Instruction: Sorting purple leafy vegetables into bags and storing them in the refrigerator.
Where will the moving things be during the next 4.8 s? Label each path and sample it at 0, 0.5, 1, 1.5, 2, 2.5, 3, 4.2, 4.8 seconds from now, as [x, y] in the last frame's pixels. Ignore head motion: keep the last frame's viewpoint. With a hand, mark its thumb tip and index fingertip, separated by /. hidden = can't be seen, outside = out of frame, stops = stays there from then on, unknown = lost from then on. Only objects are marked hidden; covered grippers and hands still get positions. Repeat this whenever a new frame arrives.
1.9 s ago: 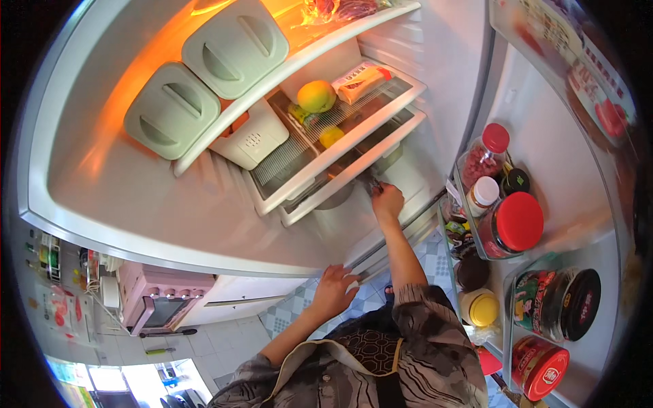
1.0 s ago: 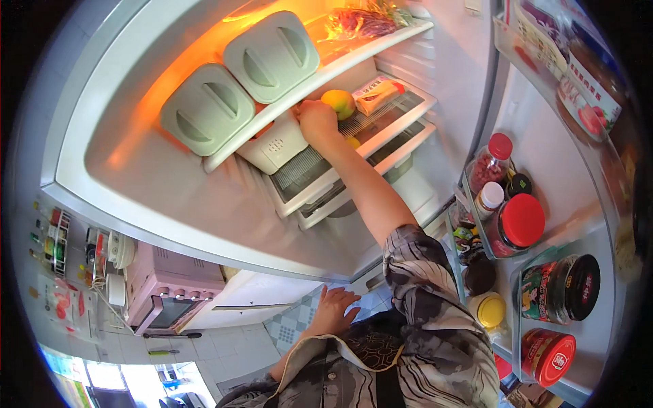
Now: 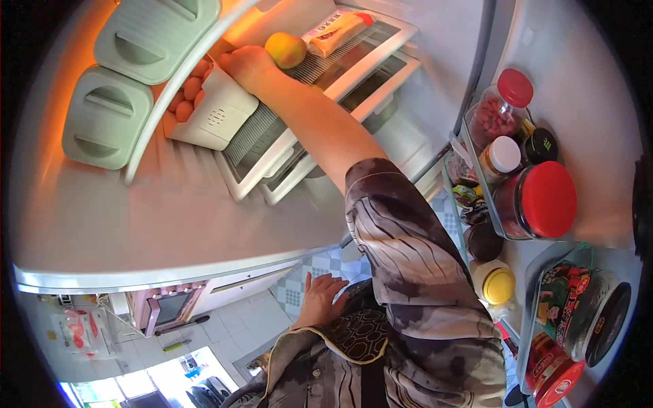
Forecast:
refrigerator door: [571, 184] [571, 184] [571, 184] [571, 184] [571, 184] [571, 184] [571, 184] [341, 57] [314, 159]
left hand: [344, 296]/[346, 282] [344, 297]/[344, 282] [336, 287]/[335, 274] [336, 278]/[336, 265] [341, 279]/[340, 266] [352, 286]/[349, 273] [350, 316]/[351, 305] [378, 364]/[371, 355] [374, 406]/[366, 402]
right hand: [230, 73]/[234, 68] [233, 71]/[237, 72] outside outside outside outside [427, 267]/[431, 261] [353, 277]/[397, 259] [337, 231]/[345, 210]

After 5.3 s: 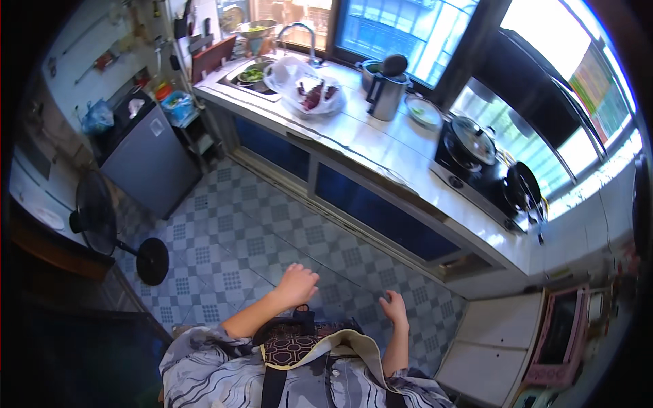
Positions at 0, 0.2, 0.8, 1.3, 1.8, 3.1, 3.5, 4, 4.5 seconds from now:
white plastic bag of purple leafy vegetables: [308, 90] [308, 90] [308, 90] [322, 104] [322, 96] [314, 85] [317, 104] [315, 98] [310, 75]
left hand: [315, 291]/[315, 282] [288, 264]/[287, 255] [282, 167]/[277, 159] [274, 88]/[265, 75] [282, 88]/[281, 82] [300, 79]/[315, 66] [298, 98]/[311, 89] [311, 79]/[319, 69] [315, 69]/[319, 73]
right hand: [382, 300]/[390, 292] [367, 258]/[372, 251] [304, 105]/[303, 98] [328, 111]/[332, 107] [327, 96]/[335, 95] [322, 95]/[323, 88] [350, 112]/[347, 107] [312, 96]/[317, 100] [332, 70]/[330, 73]

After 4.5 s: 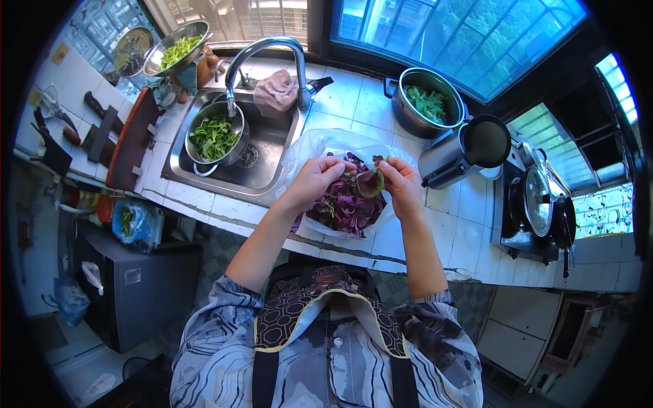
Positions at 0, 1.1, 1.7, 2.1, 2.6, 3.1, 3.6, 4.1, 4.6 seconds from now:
bunch of plucked purple-green leaves: hidden [289, 225] [291, 229] [311, 214] [313, 219] [315, 225] [317, 230] [329, 244] [333, 258]
purple vegetable stems with wilted leaves: [371, 181] [360, 201] [349, 193] [359, 169] [355, 187] [354, 187] [351, 209] [349, 226] [343, 235]
left hand: [347, 168]/[353, 167] [279, 207]/[284, 208] [298, 212]/[298, 207] [317, 184]/[320, 178] [348, 194]/[350, 180] [347, 192]/[350, 182] [345, 201]/[349, 200] [346, 220]/[350, 218] [338, 230]/[343, 229]
right hand: [382, 163]/[377, 165] [361, 197]/[358, 198] [357, 187]/[360, 191] [372, 168]/[374, 172] [362, 185]/[368, 184] [361, 183]/[367, 184] [354, 190]/[358, 191] [348, 212]/[351, 213] [342, 226]/[345, 228]

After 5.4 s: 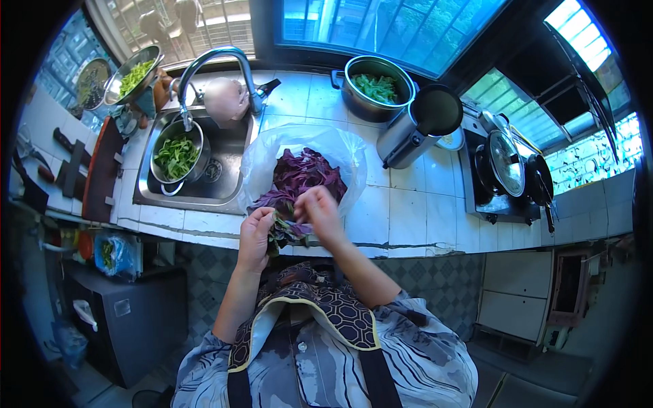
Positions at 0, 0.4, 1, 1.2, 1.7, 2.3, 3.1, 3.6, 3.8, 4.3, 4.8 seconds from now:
bunch of plucked purple-green leaves: [286, 233] [289, 209] [274, 216] [275, 218] [281, 236] [294, 253] [293, 253] [293, 245] [267, 245] [256, 206] [290, 224]
purple vegetable stems with wilted leaves: [300, 212] [310, 202] [325, 187] [322, 192] [307, 199] [300, 227] [306, 230] [299, 238] [328, 215] [334, 202] [321, 219]
left hand: [274, 213]/[279, 213] [291, 187]/[284, 178] [284, 184]/[287, 182] [290, 185]/[292, 188] [291, 205]/[292, 199] [297, 220]/[305, 220] [297, 221]/[302, 219] [295, 217]/[300, 216] [266, 210]/[272, 210] [266, 159]/[271, 168] [302, 192]/[303, 190]
right hand: [310, 195]/[303, 200] [330, 178]/[334, 177] [319, 168]/[316, 170] [319, 168]/[308, 182] [302, 181]/[292, 186] [300, 217]/[300, 210] [304, 202]/[298, 209] [296, 237]/[298, 237] [338, 187]/[329, 195] [319, 185]/[324, 186] [308, 192]/[303, 202]

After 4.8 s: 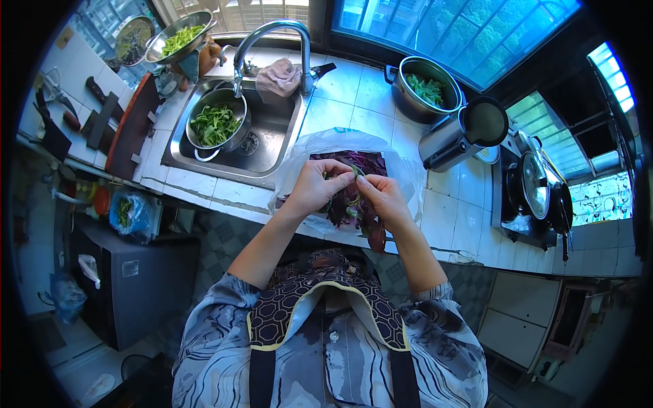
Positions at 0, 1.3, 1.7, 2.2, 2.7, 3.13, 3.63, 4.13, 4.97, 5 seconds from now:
bunch of plucked purple-green leaves: [335, 206] [343, 243] [286, 198] [286, 218] [351, 210] [355, 218] [331, 203] [349, 235] [273, 216] [273, 214]
purple vegetable stems with wilted leaves: [367, 206] [362, 214] [390, 207] [389, 201] [388, 195] [394, 199] [383, 185] [362, 202] [365, 213] [359, 214]
left hand: [353, 176]/[353, 175] [351, 204]/[354, 206] [266, 178]/[272, 181] [297, 195]/[295, 202] [346, 189]/[353, 180] [361, 191]/[367, 184] [331, 181]/[333, 176] [356, 198]/[353, 194] [268, 196]/[237, 204] [268, 197]/[237, 205]
right hand: [359, 178]/[352, 187] [372, 202]/[369, 206] [406, 179]/[398, 183] [329, 211]/[338, 210] [378, 172]/[381, 182] [390, 173]/[391, 185] [390, 181]/[392, 190] [366, 190]/[367, 196] [362, 195]/[364, 197] [353, 198]/[357, 199]

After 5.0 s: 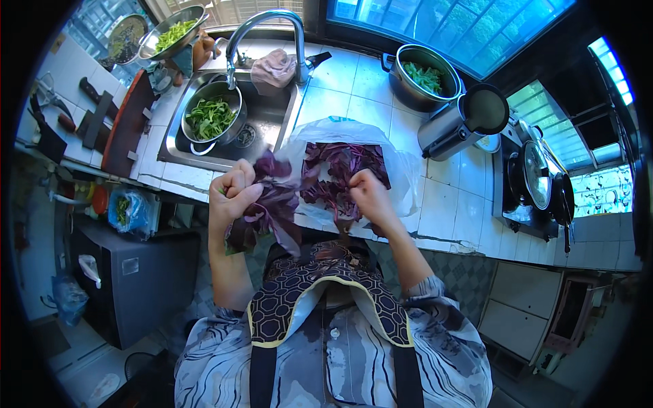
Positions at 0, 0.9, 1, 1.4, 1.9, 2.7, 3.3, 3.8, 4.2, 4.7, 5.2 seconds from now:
bunch of plucked purple-green leaves: [267, 206] [319, 221] [323, 218] [330, 199] [341, 220] [332, 233] [319, 194] [311, 205] [340, 231] [351, 231] [285, 203]
purple vegetable stems with wilted leaves: [357, 204] [364, 205] [367, 201] [396, 204] [396, 194] [383, 196] [389, 190] [391, 206] [382, 207] [366, 200] [403, 193]
left hand: [262, 188]/[231, 198] [327, 187]/[332, 181] [330, 183]/[334, 176] [341, 163]/[344, 153] [355, 185]/[357, 168] [357, 195]/[356, 191] [309, 155]/[314, 158] [361, 193]/[365, 183] [358, 197]/[360, 190] [350, 178]/[353, 186] [269, 146]/[265, 162]
right hand: [351, 188]/[355, 189] [362, 190]/[373, 189] [369, 185]/[377, 184] [392, 180]/[390, 187] [394, 177]/[396, 180] [384, 183]/[390, 178] [387, 191]/[393, 192] [387, 194]/[389, 194] [381, 191]/[382, 190] [367, 190]/[372, 190] [411, 171]/[403, 182]

